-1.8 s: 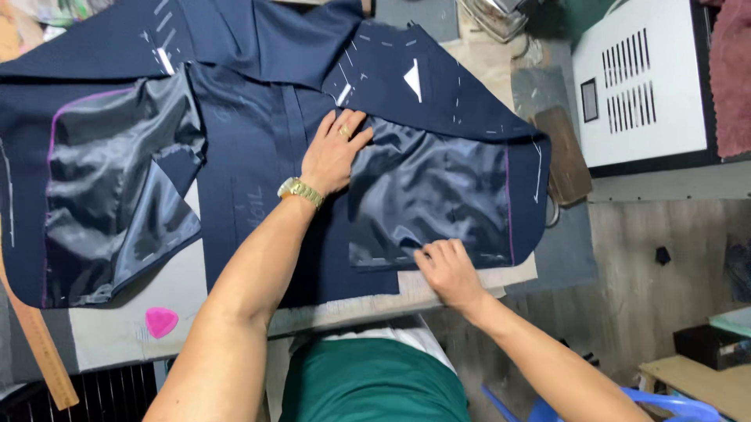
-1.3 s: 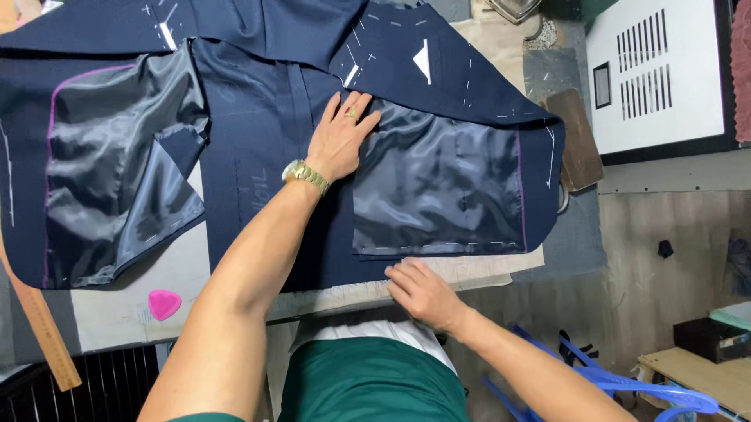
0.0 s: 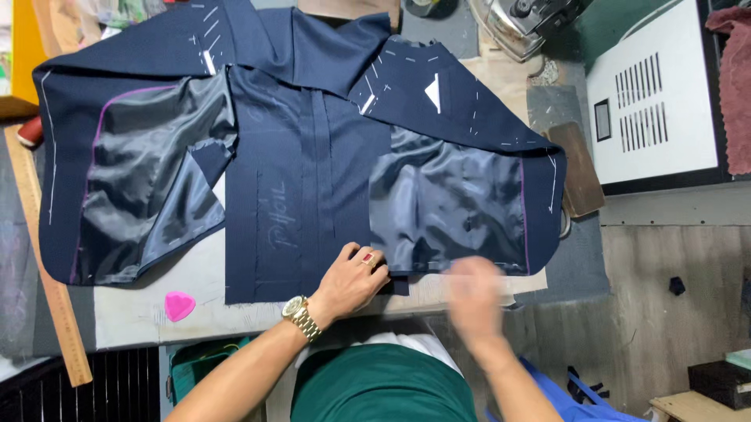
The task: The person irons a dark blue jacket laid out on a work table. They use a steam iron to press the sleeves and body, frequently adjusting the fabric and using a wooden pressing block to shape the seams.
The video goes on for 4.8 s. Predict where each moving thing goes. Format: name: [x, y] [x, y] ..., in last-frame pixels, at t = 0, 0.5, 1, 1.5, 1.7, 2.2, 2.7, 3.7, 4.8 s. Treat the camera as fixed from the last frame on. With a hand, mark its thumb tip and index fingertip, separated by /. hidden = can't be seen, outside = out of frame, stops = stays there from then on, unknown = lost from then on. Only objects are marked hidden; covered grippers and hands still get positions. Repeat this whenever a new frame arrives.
left hand: [388, 273]/[380, 270] [393, 268]/[388, 267] [367, 173]/[377, 163] [381, 140]/[388, 129] [393, 158]/[377, 158] [377, 165]/[384, 157] [379, 175]/[385, 163] [379, 175]/[390, 152] [234, 274]/[223, 256]
right hand: [455, 276]/[454, 277] [526, 235]/[551, 233] [432, 270]/[427, 265] [404, 282]/[401, 284] [413, 232]/[413, 233] [427, 159]/[429, 152] [415, 165]/[425, 158] [409, 274]/[404, 271] [401, 284]/[413, 278]

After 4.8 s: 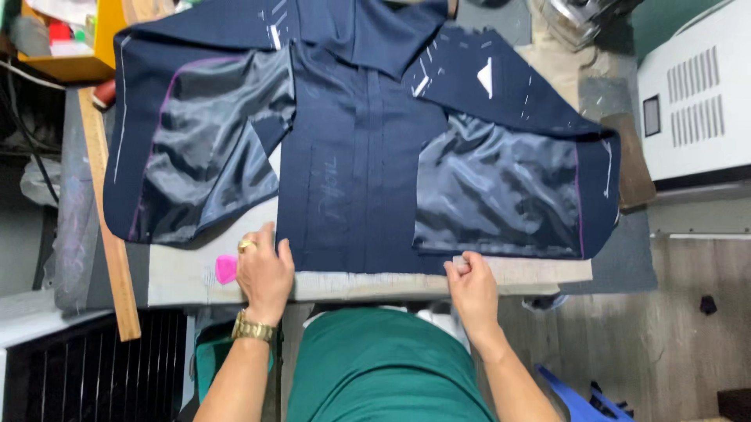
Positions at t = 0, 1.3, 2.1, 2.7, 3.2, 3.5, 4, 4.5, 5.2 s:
dark blue jacket: [366, 135] [357, 114] [359, 121] [358, 139] [363, 132] [365, 136] [363, 133] [365, 131] [355, 102]
left hand: [287, 243]/[278, 225] [350, 118]/[350, 98] [339, 204]/[348, 189] [349, 273]/[352, 271] [318, 264]/[324, 257] [341, 243]/[346, 230] [336, 195]/[341, 182] [333, 104]/[338, 99] [350, 141]/[351, 141]
right hand: [446, 266]/[458, 262] [368, 100]/[366, 93] [368, 214]/[368, 208] [381, 279]/[381, 275] [393, 276]/[393, 274] [394, 269]/[397, 263] [393, 237]/[395, 231] [389, 109]/[390, 104] [324, 125]/[323, 109]

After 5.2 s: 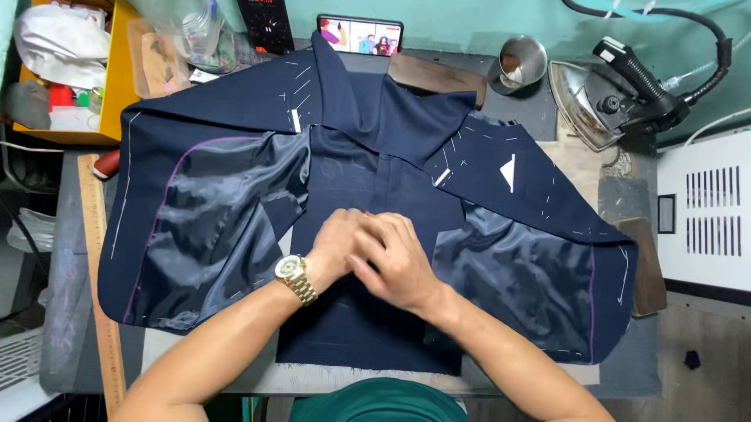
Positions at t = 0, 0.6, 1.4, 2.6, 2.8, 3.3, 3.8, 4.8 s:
dark blue jacket: [383, 205] [383, 205] [386, 228] [394, 227] [395, 227] [393, 231] [395, 230] [383, 222]
left hand: [368, 232]/[369, 230] [395, 272]/[397, 272] [389, 277]/[394, 274] [437, 375]/[440, 371] [426, 365]/[428, 367] [441, 341]/[446, 335] [438, 376]/[453, 370] [534, 343]/[547, 337]
right hand: [350, 251]/[351, 235] [313, 337]/[307, 297] [403, 312]/[400, 300] [597, 339]/[628, 348] [603, 341]/[634, 349] [485, 360]/[479, 341] [468, 369]/[463, 356] [630, 283]/[649, 263]

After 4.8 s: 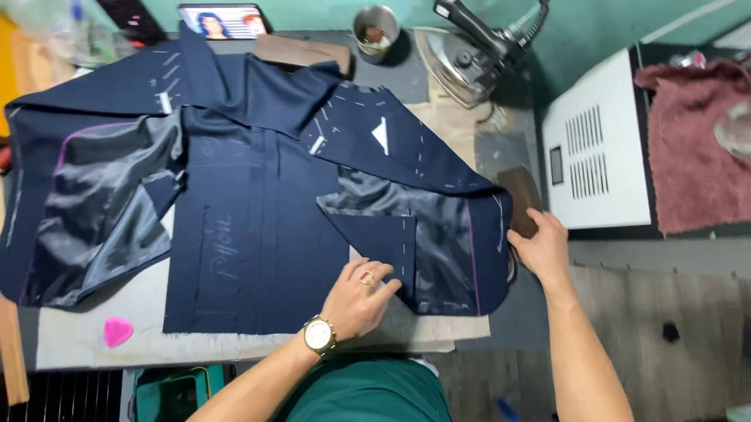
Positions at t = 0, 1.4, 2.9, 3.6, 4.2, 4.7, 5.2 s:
steam iron: [469, 61] [481, 63] [334, 299] [365, 379] [351, 307] [342, 329] [353, 301]
dark wooden pressing block: [522, 203] [245, 304] [220, 310] [210, 312] stops
left hand: [388, 290]/[397, 282] [262, 330]/[227, 305] [222, 330]/[215, 304] [250, 341]/[253, 328] [312, 342]/[324, 331] [271, 344]/[280, 333] [228, 315]/[223, 295]
right hand: [508, 233]/[528, 213] [479, 48]/[485, 14] [300, 297]/[327, 294] [331, 396]/[360, 386] [324, 305]/[356, 312] [301, 349]/[337, 342] [331, 292]/[356, 296]

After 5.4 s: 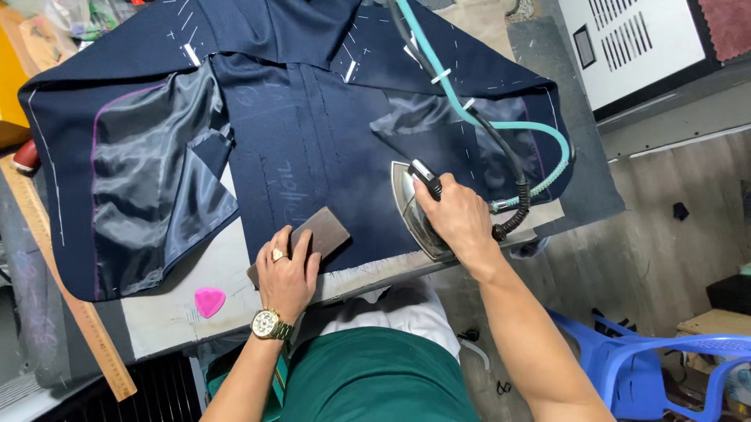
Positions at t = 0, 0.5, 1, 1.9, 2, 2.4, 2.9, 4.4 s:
steam iron: [425, 211] [427, 229] [445, 253] [585, 204] [586, 154] outside outside outside
dark wooden pressing block: [302, 249] [303, 249] [358, 198] [407, 211] [407, 211] [407, 211] [407, 211] [329, 224]
left hand: [316, 252]/[308, 233] [320, 268]/[308, 233] [353, 227]/[368, 185] [380, 218]/[384, 207] [387, 221]/[385, 206] [391, 210]/[384, 195] [392, 228]/[379, 215] [320, 208]/[304, 195]
right hand: [417, 186]/[440, 196] [414, 228]/[436, 224] [431, 270]/[452, 260] [581, 197]/[586, 194] [589, 141]/[599, 139] outside outside [440, 154]/[444, 152]

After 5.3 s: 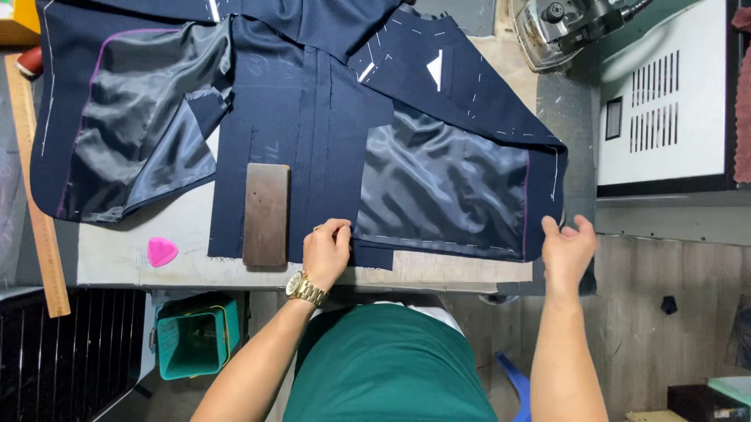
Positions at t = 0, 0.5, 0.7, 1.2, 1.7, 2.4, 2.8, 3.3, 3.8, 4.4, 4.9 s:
pink tailor's chalk: [162, 251] [162, 251] [162, 251] [162, 251] [162, 251] [162, 251] [162, 251] [162, 251] [162, 251] [160, 255] [217, 233]
left hand: [344, 228]/[350, 224] [345, 235]/[353, 230] [346, 234]/[354, 230] [355, 212]/[362, 202] [405, 161]/[412, 135] [404, 160]/[413, 135] [400, 158]/[412, 133] [401, 159]/[411, 134] [322, 166]/[325, 156] [172, 254]/[149, 242] [225, 226]/[233, 231]
right hand: [545, 219]/[577, 218] [543, 225]/[564, 228] [548, 222]/[567, 225] [547, 222]/[571, 221] [410, 249]/[402, 246] [393, 245]/[393, 246] [402, 254]/[402, 254] [390, 273]/[391, 272] [388, 280]/[389, 271] [401, 256]/[402, 251] [408, 267]/[402, 273]

